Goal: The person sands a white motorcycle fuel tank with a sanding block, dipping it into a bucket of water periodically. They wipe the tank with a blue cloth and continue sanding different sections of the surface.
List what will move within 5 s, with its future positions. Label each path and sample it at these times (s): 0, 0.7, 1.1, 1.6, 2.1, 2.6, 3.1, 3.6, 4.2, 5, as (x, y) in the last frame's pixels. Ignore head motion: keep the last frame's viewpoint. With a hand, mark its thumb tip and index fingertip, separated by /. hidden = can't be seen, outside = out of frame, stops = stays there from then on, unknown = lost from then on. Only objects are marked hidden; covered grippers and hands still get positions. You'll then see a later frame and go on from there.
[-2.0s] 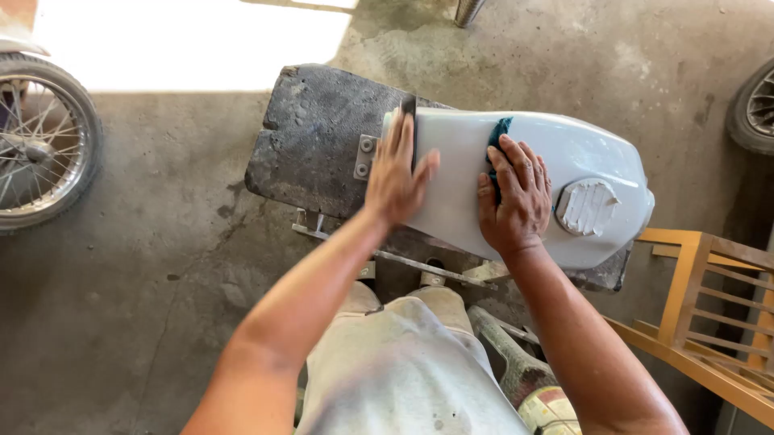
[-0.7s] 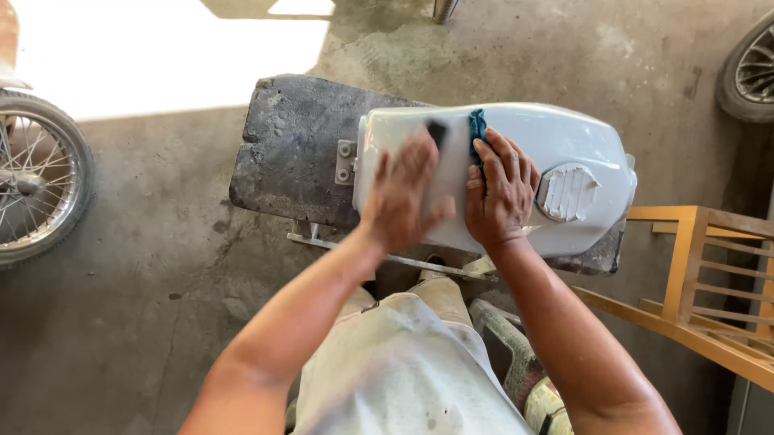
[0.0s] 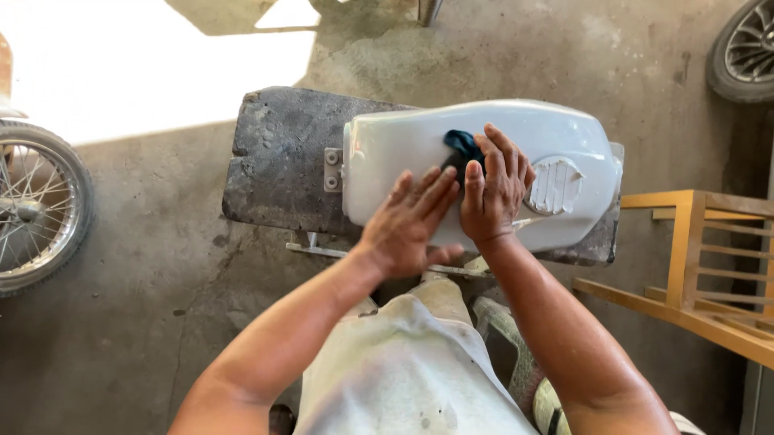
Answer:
dark rectangular sanding block: (452, 170) (419, 114) (361, 193) (397, 129) (439, 112) (463, 100) (531, 100) (575, 108) (621, 116) (501, 119)
blue cloth: (463, 150) (467, 143) (442, 138) (516, 108) (580, 119) (593, 114) (590, 118) (609, 137) (611, 154) (619, 154)
left hand: (465, 251)/(452, 179) (439, 163)/(421, 111) (372, 221)/(355, 187) (418, 180)/(395, 132) (495, 161)/(449, 110) (504, 148)/(444, 103) (569, 158)/(509, 105) (668, 179)/(612, 130) (664, 181)/(619, 132) (534, 147)/(486, 112)
right hand: (472, 160)/(479, 135) (462, 161)/(474, 160) (400, 131)/(403, 116) (524, 109)/(525, 101) (589, 128)/(585, 112) (601, 127)/(596, 113) (607, 126)/(597, 117) (635, 133)/(621, 130) (620, 172)/(613, 164) (619, 145)/(616, 140)

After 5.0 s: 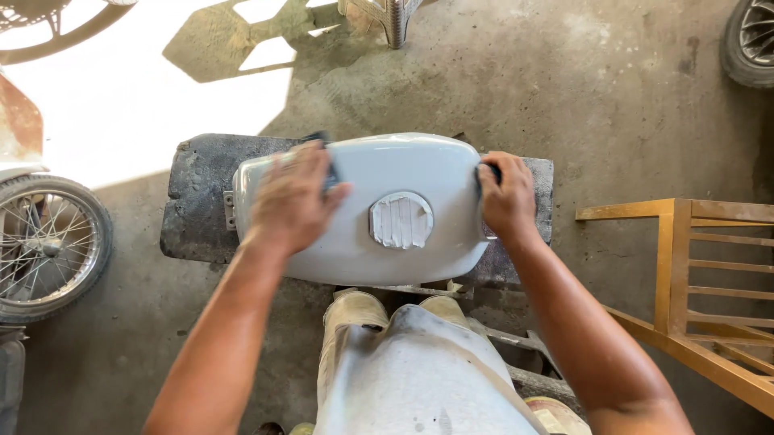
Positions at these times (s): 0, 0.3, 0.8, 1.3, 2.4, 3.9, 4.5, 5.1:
dark rectangular sanding block: (323, 160) (267, 190) (256, 188) (229, 199) (261, 176) outside outside outside
blue cloth: (489, 175) (372, 176) (454, 141) (288, 216) (413, 254) outside outside outside
left hand: (348, 184)/(323, 152) (272, 202)/(260, 180) (264, 210)/(249, 177) (232, 221)/(223, 188) (267, 210)/(268, 171) outside outside outside
right hand: (483, 166)/(486, 160) (304, 188)/(304, 159) (442, 135)/(454, 127) (278, 253)/(266, 222) (385, 256)/(418, 241) outside outside (554, 409)/(569, 405)

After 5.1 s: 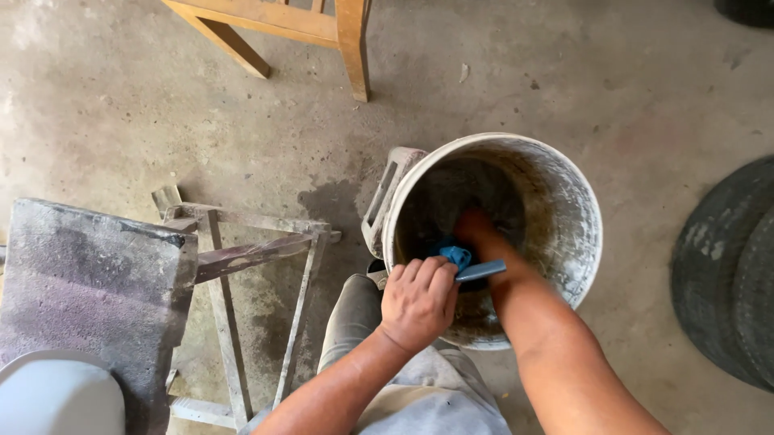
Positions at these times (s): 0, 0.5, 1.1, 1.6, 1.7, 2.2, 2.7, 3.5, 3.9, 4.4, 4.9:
dark rectangular sanding block: (475, 272) (474, 264) (425, 273) (437, 279) (440, 276) (444, 278) (437, 283) (454, 291) (343, 346) outside outside
worn dark sandpaper sheet: hidden (444, 216) (495, 268) (509, 268) (506, 266) (502, 301) (487, 293) (507, 310) (405, 345) outside outside
left hand: (454, 283)/(455, 267) (456, 275)/(454, 261) (432, 290)/(421, 288) (443, 293)/(444, 295) (445, 289)/(447, 291) (473, 298)/(469, 287) (464, 315)/(458, 292) (480, 321)/(470, 308) (378, 363)/(367, 349) outside outside
right hand: (442, 215)/(449, 190) (452, 226)/(454, 216) (520, 293)/(512, 289) (550, 297)/(539, 298) (549, 296)/(538, 297) (537, 361)/(513, 347) (543, 301)/(538, 281) (502, 307)/(501, 281) (402, 335)/(396, 324) outside outside

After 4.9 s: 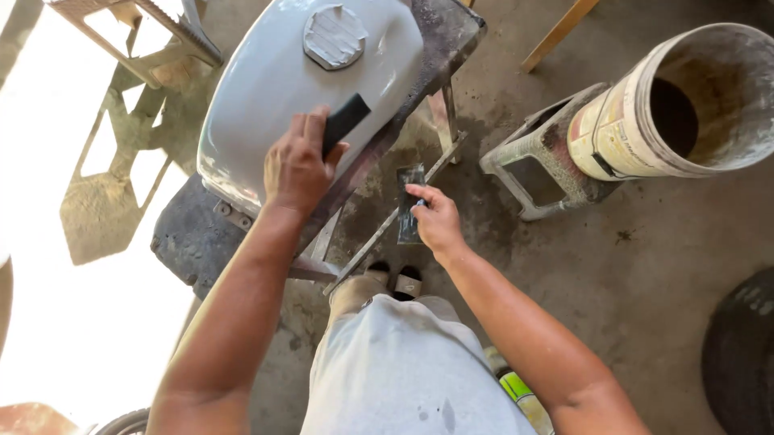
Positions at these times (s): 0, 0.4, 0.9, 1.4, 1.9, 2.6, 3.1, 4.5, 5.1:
dark rectangular sanding block: (342, 123) (315, 116) (330, 105) (353, 112) (350, 106) (351, 109) (346, 106) (165, 273) (208, 175)
worn dark sandpaper sheet: (411, 203) (361, 187) (338, 175) (380, 142) (362, 160) (380, 146) (366, 165) (164, 267) (149, 164)
left hand: (346, 152)/(325, 120) (315, 134)/(300, 100) (328, 124)/(317, 90) (339, 126)/(339, 95) (339, 121)/(339, 89) (339, 122)/(339, 90) (334, 122)/(333, 89) (158, 251)/(174, 257) (139, 153)/(156, 158)
right hand: (416, 208)/(410, 190) (352, 184)/(366, 163) (326, 173)/(350, 157) (392, 131)/(382, 115) (371, 150)/(372, 142) (391, 129)/(381, 123) (383, 141)/(366, 137) (158, 272)/(163, 263) (201, 158)/(215, 152)

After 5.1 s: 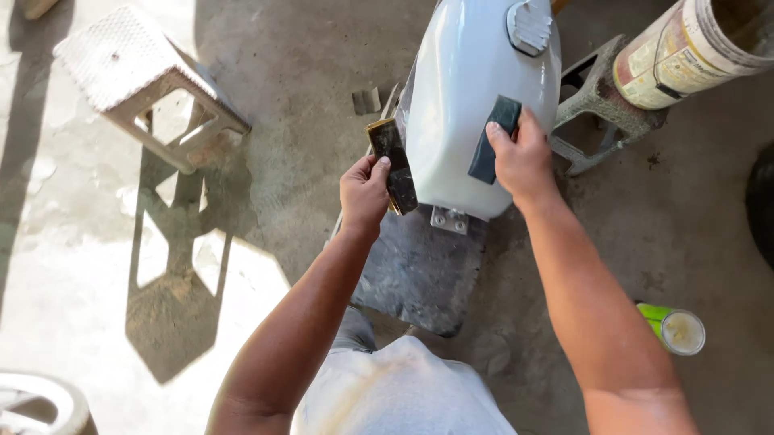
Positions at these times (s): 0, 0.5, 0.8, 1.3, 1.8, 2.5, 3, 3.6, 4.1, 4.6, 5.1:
dark rectangular sanding block: (495, 140) (498, 89) (497, 90) (496, 81) (495, 79) (494, 74) (493, 77) stops
worn dark sandpaper sheet: (392, 167) (397, 109) (406, 77) (443, 82) (413, 75) (440, 85) (412, 83) (405, 102) (408, 95) (389, 88) (422, 78)
left hand: (384, 160)/(392, 160) (398, 117)/(392, 124) (417, 95)/(402, 76) (430, 102)/(433, 59) (408, 91)/(411, 69) (430, 105)/(436, 84) (412, 74)/(414, 65) (404, 99)/(407, 81) (409, 109)/(412, 77) (395, 92)/(393, 90) (429, 81)/(427, 71)
right hand: (490, 126)/(493, 119) (490, 87)/(510, 61) (490, 88)/(513, 65) (489, 80)/(508, 59) (489, 79)/(508, 57) (487, 74)/(505, 52) (486, 78)/(505, 57) stops

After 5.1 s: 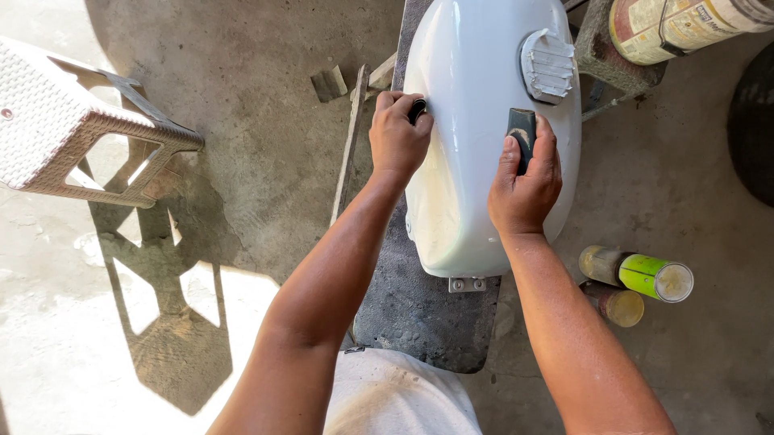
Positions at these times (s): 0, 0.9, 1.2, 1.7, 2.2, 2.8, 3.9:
worn dark sandpaper sheet: (416, 111) (430, 97) (436, 121) (435, 117) (433, 111) (445, 164) (431, 96)
left hand: (425, 115)/(420, 102) (434, 99)/(426, 95) (438, 119)/(436, 122) (440, 121)/(440, 119) (433, 112)/(431, 110) (444, 157)/(444, 153) (438, 99)/(430, 103)

